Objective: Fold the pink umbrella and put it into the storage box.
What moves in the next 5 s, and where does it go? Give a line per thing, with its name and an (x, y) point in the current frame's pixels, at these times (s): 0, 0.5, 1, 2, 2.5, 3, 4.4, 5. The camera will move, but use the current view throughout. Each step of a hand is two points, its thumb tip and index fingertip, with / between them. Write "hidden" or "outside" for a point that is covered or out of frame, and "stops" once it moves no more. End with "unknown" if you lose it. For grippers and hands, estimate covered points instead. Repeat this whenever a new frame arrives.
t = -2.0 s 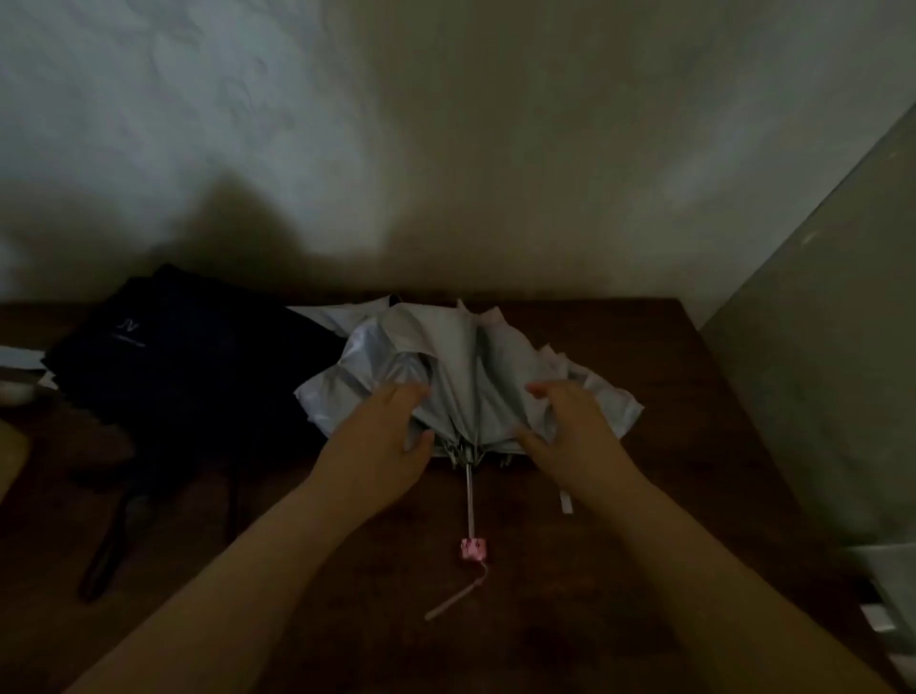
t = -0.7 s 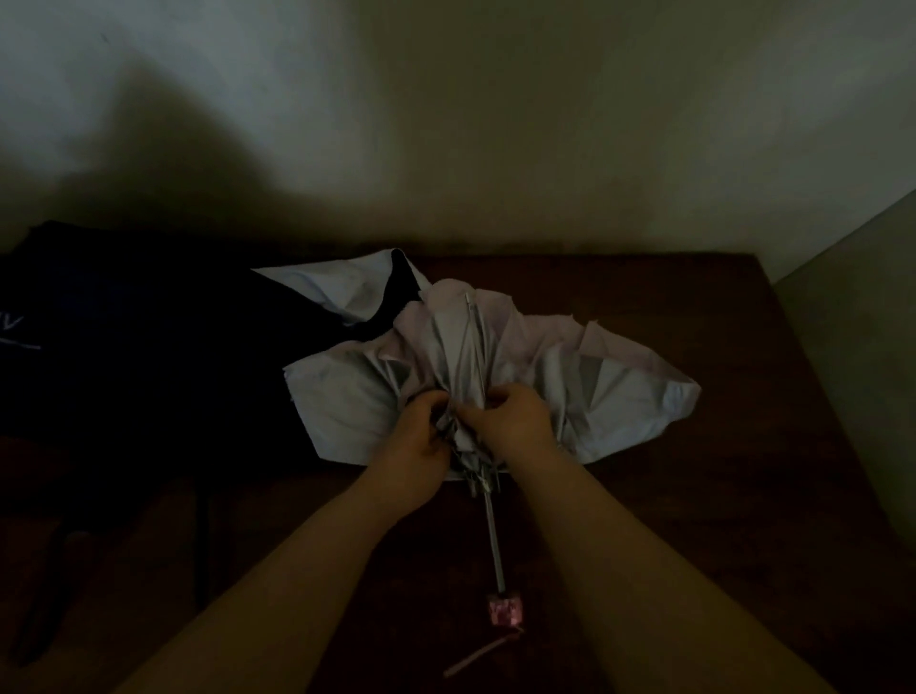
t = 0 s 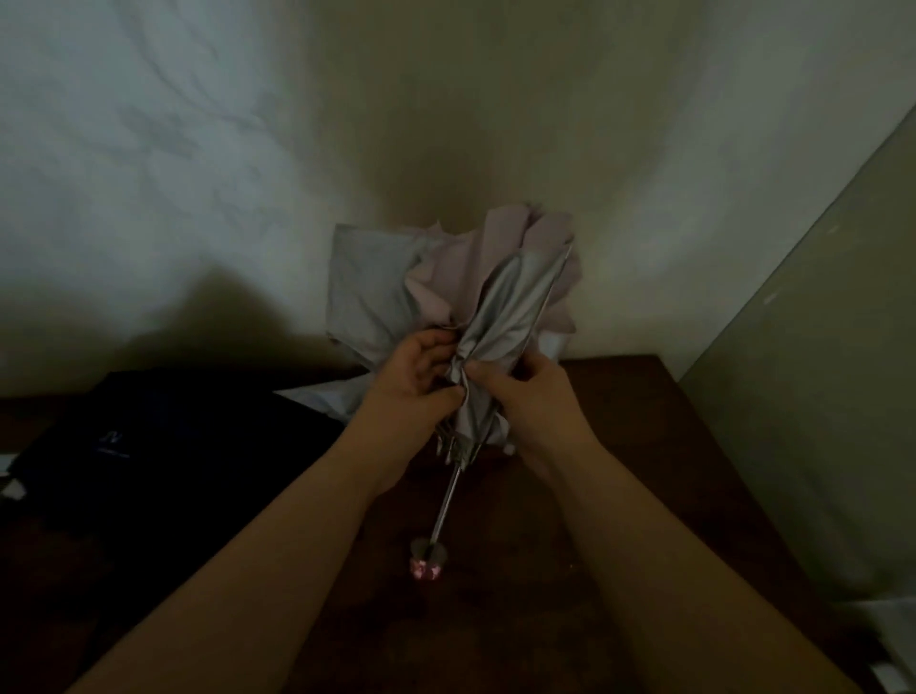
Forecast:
pink and silver folding umbrella: (479, 336) (488, 289) (444, 321) (466, 334) (469, 322) (504, 272) (542, 197) (529, 174)
left hand: (464, 390)/(462, 336) (472, 399)/(425, 331) (457, 366)/(451, 327) (451, 406)/(438, 388) (444, 398)/(453, 377) (450, 557)/(453, 533) (491, 520)/(479, 526) (479, 528)/(494, 529)
right hand: (465, 362)/(477, 339) (483, 315)/(495, 299) (451, 347)/(462, 316) (449, 374)/(466, 325) (431, 410)/(454, 360) (481, 364)/(496, 330) (494, 278)/(495, 244) (474, 255)/(500, 233)

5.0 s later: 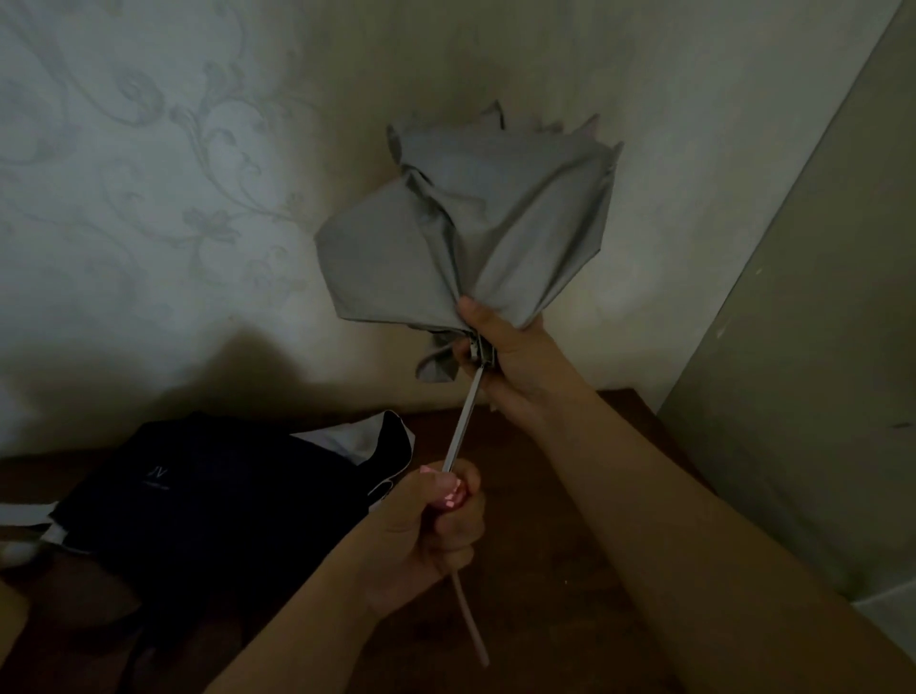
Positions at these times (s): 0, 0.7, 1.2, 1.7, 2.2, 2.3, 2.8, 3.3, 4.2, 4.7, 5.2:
pink and silver folding umbrella: (487, 250) (485, 234) (468, 244) (456, 227) (453, 233) (449, 241) (428, 264) (433, 275) (443, 311) (451, 327) (397, 337)
left hand: (467, 483)/(480, 493) (489, 507)/(474, 501) (483, 461)/(475, 463) (491, 459)/(478, 450) (490, 464)/(470, 451) (497, 465)/(474, 453) (484, 475)/(473, 459) (474, 474)/(445, 455) (482, 519)/(478, 497) (478, 457)/(482, 458) (415, 421)/(425, 448)
right hand: (457, 303)/(475, 288) (451, 311)/(483, 286) (443, 338)/(471, 313) (431, 331)/(454, 299) (431, 350)/(445, 308) (435, 348)/(444, 312) (421, 368)/(434, 326) (421, 382)/(413, 371) (434, 390)/(431, 360) (430, 394)/(434, 372) (532, 405)/(542, 390)

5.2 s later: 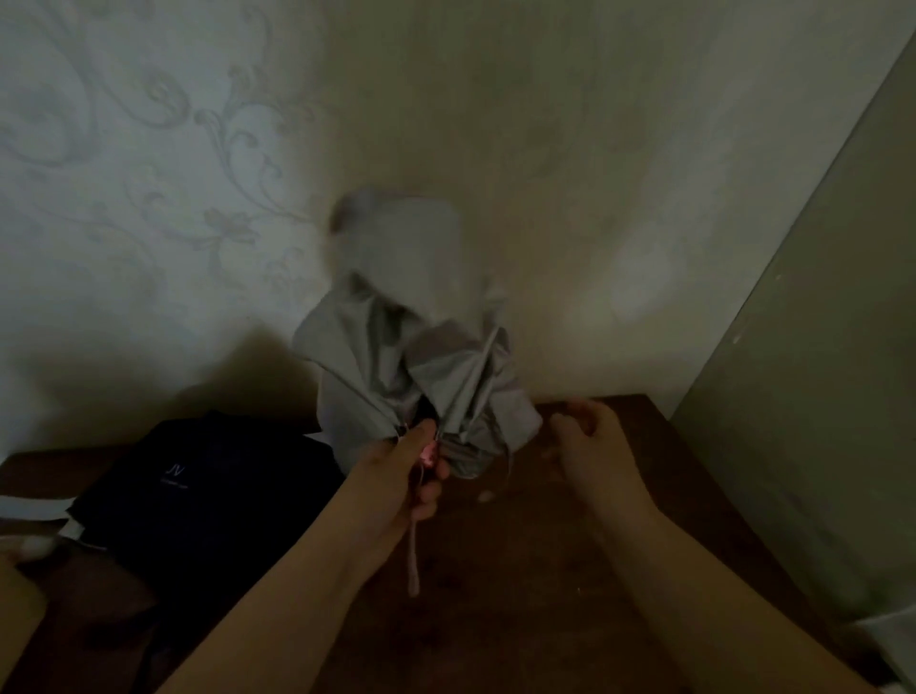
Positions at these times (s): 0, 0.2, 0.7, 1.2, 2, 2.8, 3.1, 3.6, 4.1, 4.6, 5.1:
pink and silver folding umbrella: (418, 341) (411, 361) (409, 363) (364, 369) (403, 318) (418, 296) (423, 292) (443, 284) (431, 308) (376, 313) (369, 307)
left hand: (435, 425)/(444, 452) (440, 434)/(452, 456) (408, 440)/(424, 467) (389, 440)/(404, 467) (406, 445)/(421, 428) (390, 374)/(453, 415) (394, 388)/(472, 444) (374, 376)/(449, 438) (400, 351)/(467, 409) (419, 369)/(418, 378) (399, 358)/(399, 362)
right hand: (551, 411)/(560, 396) (473, 380)/(511, 323) (479, 397)/(506, 371) (405, 369)/(412, 333) (428, 368)/(428, 344) (402, 354)/(411, 355) (419, 351)/(423, 340) (417, 355)/(426, 340) (415, 369)/(417, 374) (532, 345)/(552, 319) (524, 348)/(543, 306)

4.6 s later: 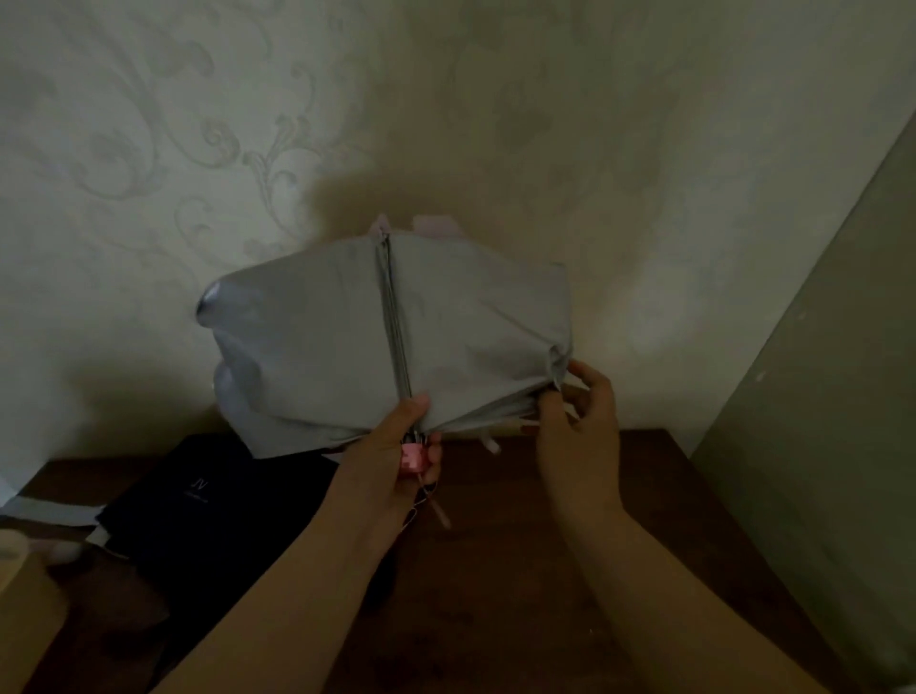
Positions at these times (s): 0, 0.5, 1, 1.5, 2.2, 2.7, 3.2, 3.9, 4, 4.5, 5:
pink and silver folding umbrella: (396, 343) (391, 337) (397, 325) (402, 322) (439, 368) (442, 373) (436, 363) (448, 373) (446, 369) (442, 368) (412, 355)
left hand: (435, 398)/(434, 407) (417, 386)/(417, 390) (422, 392)/(417, 394) (407, 389)/(400, 387) (441, 461)/(423, 469) (444, 432)/(434, 456) (432, 429)/(426, 450) (444, 452)/(448, 452) (442, 453)/(446, 452) (437, 449)/(439, 454) (420, 421)/(416, 419)
right hand: (545, 379)/(565, 353) (538, 381)/(557, 341) (537, 394)/(591, 316) (560, 356)/(549, 385) (475, 265)/(487, 248) (488, 255)/(532, 268) (526, 242)/(541, 284) (501, 239)/(508, 264) (497, 242)/(515, 269) (496, 228)/(516, 272) (554, 288)/(557, 338)

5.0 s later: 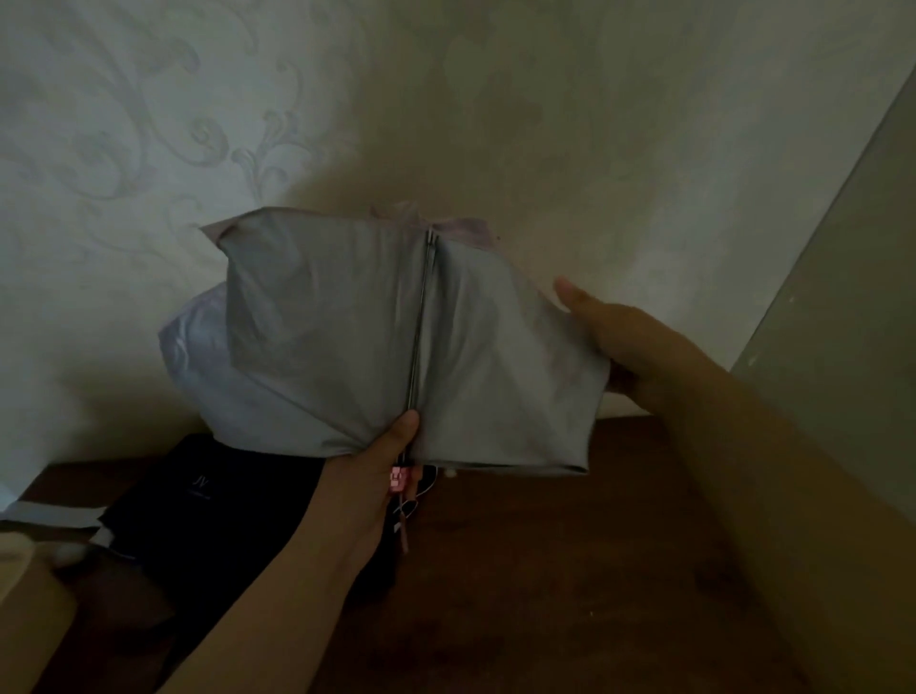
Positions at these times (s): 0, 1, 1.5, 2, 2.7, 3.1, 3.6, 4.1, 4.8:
pink and silver folding umbrella: (408, 346) (395, 366) (409, 355) (412, 373) (435, 349) (459, 342) (431, 315) (417, 322) (396, 327)
left hand: (417, 410)/(414, 409) (409, 419)/(409, 429) unknown
right hand: (546, 276)/(551, 326) (501, 389)/(505, 380) (374, 338)/(372, 280) (407, 323)/(398, 283) (430, 366)/(436, 367) (459, 360)/(468, 342) (518, 358)/(548, 349) (479, 367)/(491, 326) (457, 364)/(466, 335)

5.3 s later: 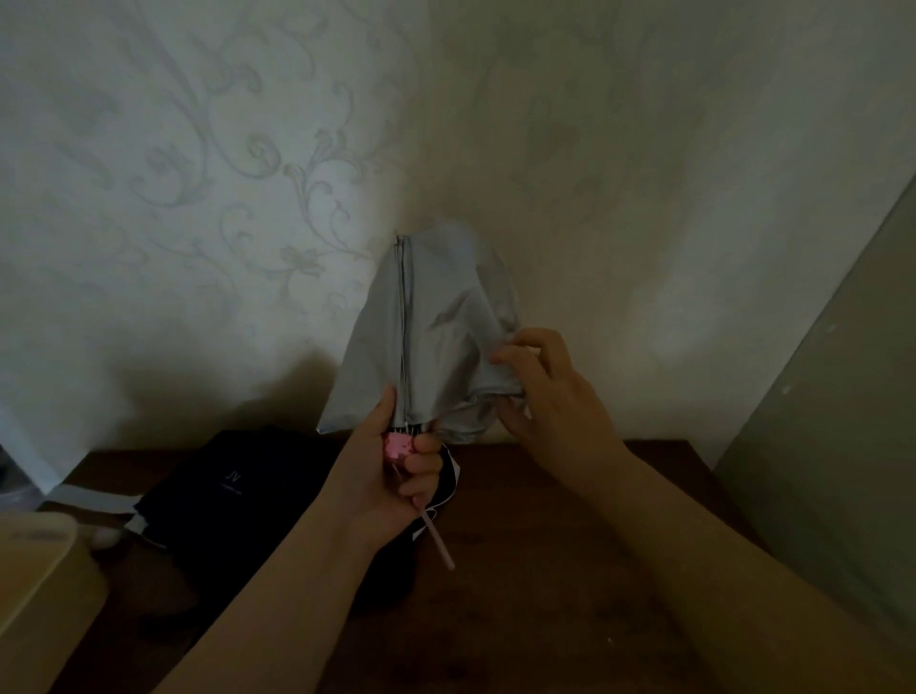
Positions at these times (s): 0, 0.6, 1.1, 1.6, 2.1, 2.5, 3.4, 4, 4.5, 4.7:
pink and silver folding umbrella: (415, 341) (405, 341) (376, 350) (371, 322) (413, 330) (421, 349) (432, 365) (406, 344) (410, 367) (413, 370)
left hand: (398, 385)/(437, 421) (395, 383)/(432, 416) (387, 384)/(416, 403) (377, 368)/(394, 391) (393, 384)/(410, 401) (405, 408)/(402, 418) (437, 455)/(413, 469) (421, 419)/(402, 428) (411, 423)/(398, 446) (413, 428)/(407, 455)
right hand: (493, 398)/(495, 355) (521, 344)/(549, 309) (511, 374)/(526, 313) (525, 358)/(511, 294) (536, 352)/(528, 330) (570, 374)/(553, 364) (476, 259)/(487, 256) (521, 403)/(502, 442) (537, 383)/(528, 359) (500, 378)/(493, 367)

